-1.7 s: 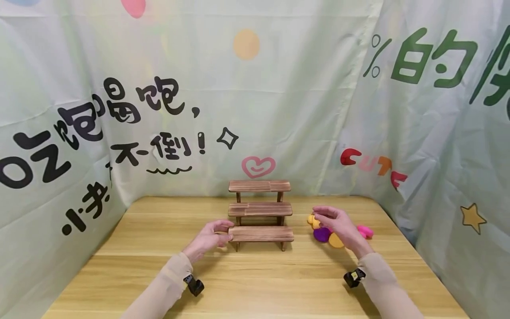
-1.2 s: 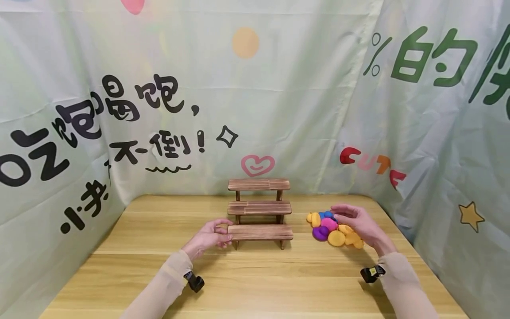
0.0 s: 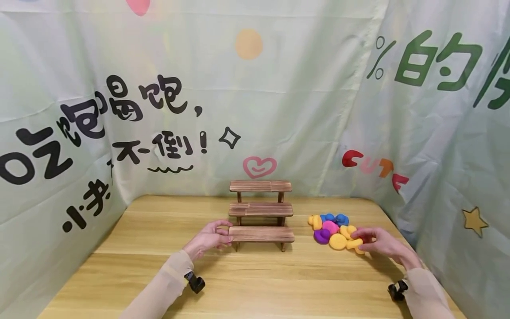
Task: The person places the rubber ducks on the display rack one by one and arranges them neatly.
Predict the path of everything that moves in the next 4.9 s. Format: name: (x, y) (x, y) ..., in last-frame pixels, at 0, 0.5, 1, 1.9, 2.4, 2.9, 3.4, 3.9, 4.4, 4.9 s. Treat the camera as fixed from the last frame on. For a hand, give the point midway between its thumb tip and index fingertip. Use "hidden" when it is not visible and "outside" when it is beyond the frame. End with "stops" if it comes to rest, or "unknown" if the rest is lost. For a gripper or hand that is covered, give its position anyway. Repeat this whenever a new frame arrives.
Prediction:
yellow rubber duck: (356, 245) (354, 247) (355, 246) (341, 227) (330, 217) (322, 213) (316, 212) (314, 210) (308, 208) (295, 205)
right hand: (360, 245) (358, 247) (358, 247) (347, 226) (336, 217) (331, 213) (323, 209) (319, 207) (311, 204) (299, 201)

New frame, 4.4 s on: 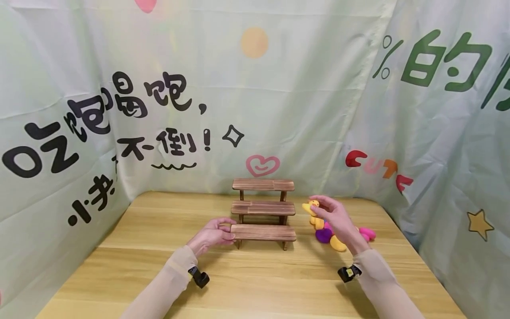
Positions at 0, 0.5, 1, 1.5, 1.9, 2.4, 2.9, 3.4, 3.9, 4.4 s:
yellow rubber duck: (311, 207) (298, 204) (287, 203) (276, 200) (269, 198) (264, 190) (261, 183) (255, 182) (250, 181) (248, 180)
right hand: (314, 204) (302, 201) (291, 199) (279, 199) (272, 197) (267, 188) (264, 182) (257, 180) (252, 179) (250, 179)

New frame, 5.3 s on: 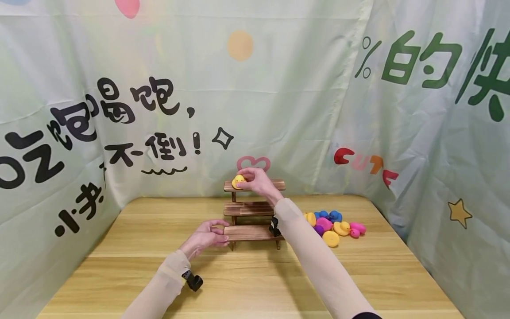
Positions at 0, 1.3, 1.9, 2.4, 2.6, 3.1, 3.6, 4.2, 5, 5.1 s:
right hand: (240, 180) (240, 180) (244, 179) (255, 183) (261, 185) (274, 195) (287, 197) (295, 202) (311, 216) (314, 218)

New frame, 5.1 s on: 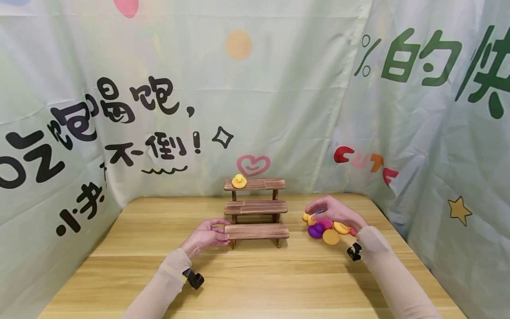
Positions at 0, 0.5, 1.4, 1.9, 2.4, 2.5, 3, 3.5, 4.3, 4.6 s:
purple rubber duck: (316, 230) (316, 230) (316, 231) (314, 229) (312, 223) (311, 222) (306, 218) (302, 211) (297, 206) (296, 205)
right hand: (314, 217) (324, 223) (322, 230) (320, 228) (318, 222) (317, 220) (311, 217) (307, 211) (302, 204) (300, 204)

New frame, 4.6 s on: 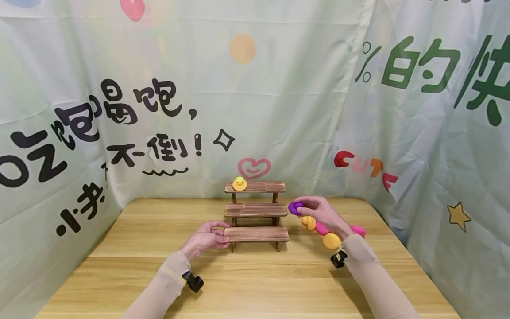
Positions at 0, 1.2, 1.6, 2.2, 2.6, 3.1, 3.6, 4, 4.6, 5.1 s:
purple rubber duck: (296, 208) (279, 203) (275, 200) (268, 194) (264, 190) (260, 185) (258, 183) stops
right hand: (300, 207) (282, 201) (278, 198) (271, 192) (267, 189) (263, 184) (262, 182) stops

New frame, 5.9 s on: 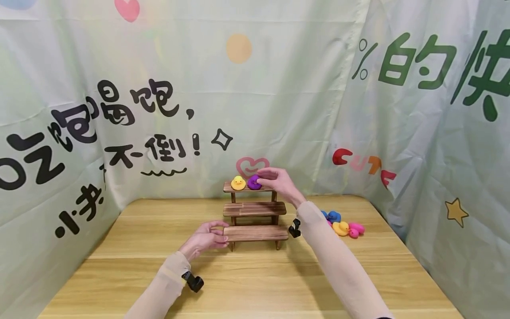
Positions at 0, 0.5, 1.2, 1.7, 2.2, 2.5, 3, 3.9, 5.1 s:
right hand: (261, 178) (274, 177) (290, 186) (298, 197) (310, 206) (317, 212) (328, 224) (337, 234) (334, 234)

